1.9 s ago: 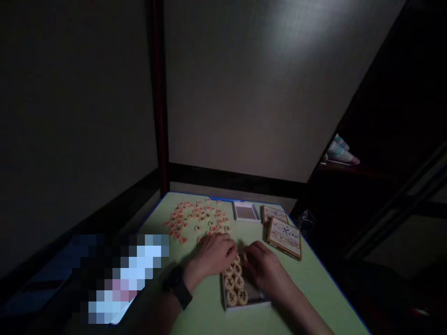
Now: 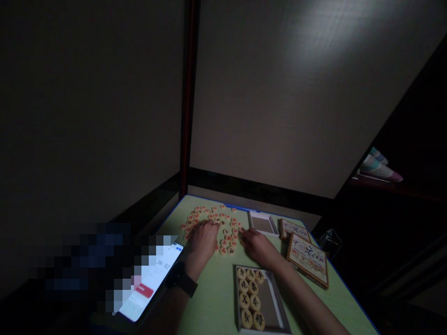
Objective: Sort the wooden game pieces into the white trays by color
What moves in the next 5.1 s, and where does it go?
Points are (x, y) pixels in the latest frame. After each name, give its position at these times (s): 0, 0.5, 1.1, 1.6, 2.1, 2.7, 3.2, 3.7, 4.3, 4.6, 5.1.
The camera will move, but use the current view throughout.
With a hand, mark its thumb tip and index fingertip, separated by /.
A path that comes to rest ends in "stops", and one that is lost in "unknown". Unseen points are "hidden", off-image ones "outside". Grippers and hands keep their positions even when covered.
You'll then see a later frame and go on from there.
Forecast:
left hand: (210, 234)/(217, 234) (206, 227)/(212, 220) (214, 233)/(217, 233) (219, 238)/(224, 236) (250, 262)/(249, 260) (252, 269)/(248, 268) (249, 271)/(244, 269) (249, 269)/(244, 268) (249, 268)/(244, 266) (246, 255)/(244, 257) (247, 229)/(247, 230)
right hand: (245, 241)/(239, 239) (236, 226)/(229, 222) (231, 224)/(227, 226) (232, 227)/(228, 230) (222, 218)/(218, 220) (229, 212)/(222, 214) (203, 212)/(199, 215) (214, 207)/(210, 208) (214, 214)/(210, 213) (215, 208)/(211, 205) (250, 241)/(242, 228)

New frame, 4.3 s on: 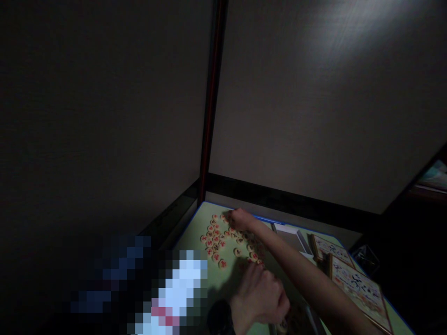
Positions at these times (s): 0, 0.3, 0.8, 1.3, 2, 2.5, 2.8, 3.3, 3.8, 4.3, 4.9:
round wooden piece with black character: hidden hidden (280, 258) (302, 272) (293, 283) (307, 285) (294, 285) (305, 279) (305, 314) (305, 314) (308, 316)
round wooden game piece: hidden hidden (276, 258) (280, 266) (282, 283) (282, 274) (283, 279) hidden hidden hidden hidden
left hand: (283, 298)/(275, 294) (278, 281)/(273, 281) (282, 252)/(278, 250) (282, 257)/(278, 267) (291, 278)/(284, 279) (286, 270)/(280, 279) (291, 280)/(283, 281) (291, 272)/(283, 286) (292, 288)/(283, 305) stops
right hand: (234, 225)/(230, 223) (235, 219)/(231, 215) (285, 266)/(274, 249) (302, 277)/(295, 264) (289, 291)/(288, 277) (303, 290)/(307, 276) (293, 295)/(297, 277) (304, 288)/(304, 270) (311, 322)/(302, 317) (312, 320)/(302, 318) (317, 328)/(297, 303)

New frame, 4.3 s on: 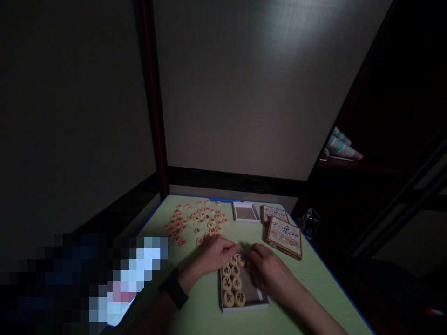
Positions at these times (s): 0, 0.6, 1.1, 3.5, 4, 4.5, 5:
right hand: (252, 263)/(247, 264) (255, 267)/(242, 254) (259, 269)/(242, 253) (261, 255)/(250, 253) (263, 255)/(252, 252) stops

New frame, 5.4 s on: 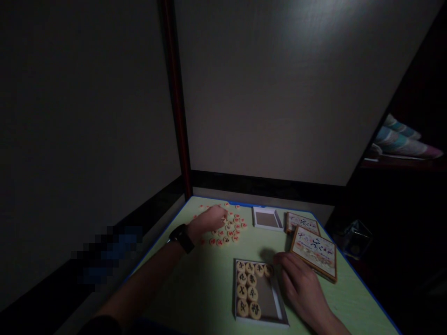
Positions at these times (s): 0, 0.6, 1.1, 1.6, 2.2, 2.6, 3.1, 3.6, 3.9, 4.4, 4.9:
round wooden piece with dark character: hidden hidden (258, 241) (275, 253) (272, 276) (264, 288) (281, 263) (257, 241) stops
round wooden piece with dark character: hidden hidden hidden (268, 249) (250, 232) (252, 235) (250, 233) (242, 238) (243, 241) stops
left hand: (218, 221)/(221, 222) (224, 241)/(227, 241) (260, 246)/(264, 244) (276, 262)/(277, 248) (252, 238)/(254, 229) (254, 240)/(258, 234) (252, 237)/(253, 232) (244, 244)/(243, 240) (248, 250)/(245, 243) stops
right hand: (283, 266)/(272, 266) (284, 265)/(273, 265) (277, 262)/(272, 246) (279, 261)/(278, 245) (275, 279)/(265, 278) (270, 300)/(259, 299) (280, 265)/(272, 267) (258, 246)/(254, 243) (260, 248)/(255, 246) (265, 274)/(259, 274) (262, 274)/(263, 278)

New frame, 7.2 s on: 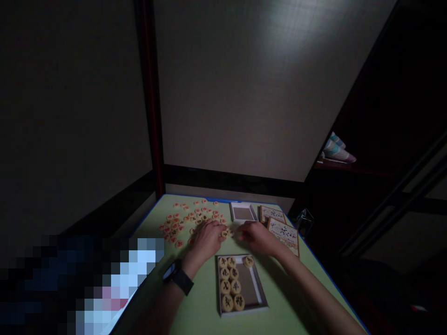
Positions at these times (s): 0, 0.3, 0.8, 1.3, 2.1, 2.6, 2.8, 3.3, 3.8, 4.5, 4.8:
round wooden piece with black character: (249, 261) (248, 261) (245, 261) (246, 257) (233, 241) hidden hidden hidden hidden hidden hidden
left hand: (222, 237)/(227, 233) (219, 228)/(224, 225) (211, 221)/(214, 218) (215, 222)/(217, 218) (222, 246)/(220, 243) (220, 243)/(221, 243) (220, 244)/(220, 243) (213, 231)/(221, 231) (221, 235)/(228, 236) (222, 237)/(222, 234) (224, 230)/(225, 226)
right hand: (243, 240)/(238, 241) (255, 268)/(248, 270) (247, 266)/(244, 266) (243, 256)/(241, 260) (235, 246)/(232, 241) (236, 244)/(233, 245) (238, 243)/(233, 244) (241, 232)/(237, 234) (233, 233)/(228, 235) (235, 234)/(229, 232) (238, 236)/(230, 229)

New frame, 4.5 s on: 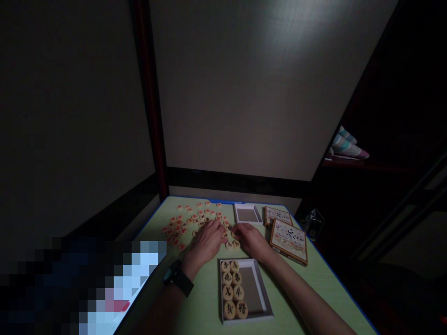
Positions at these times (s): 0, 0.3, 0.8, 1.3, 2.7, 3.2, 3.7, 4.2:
small round wooden game piece: (224, 229) (228, 229) (233, 231) (235, 233) hidden hidden hidden hidden
small round wooden game piece: hidden hidden hidden hidden (217, 205) (214, 205) (209, 207) (238, 224)
left hand: (225, 240)/(225, 236) (227, 232)/(228, 229) (234, 234)/(233, 231) (197, 204)/(198, 204) (252, 259)/(249, 262) (247, 254)/(245, 258) (241, 245)/(242, 248) (238, 222)/(233, 229)
right hand: (238, 237)/(232, 235) (241, 238)/(233, 232) (233, 235)/(230, 234) (235, 236)/(236, 233) (220, 224)/(218, 227) (216, 211)/(212, 206) (214, 213)/(210, 207) (241, 233)/(238, 223)

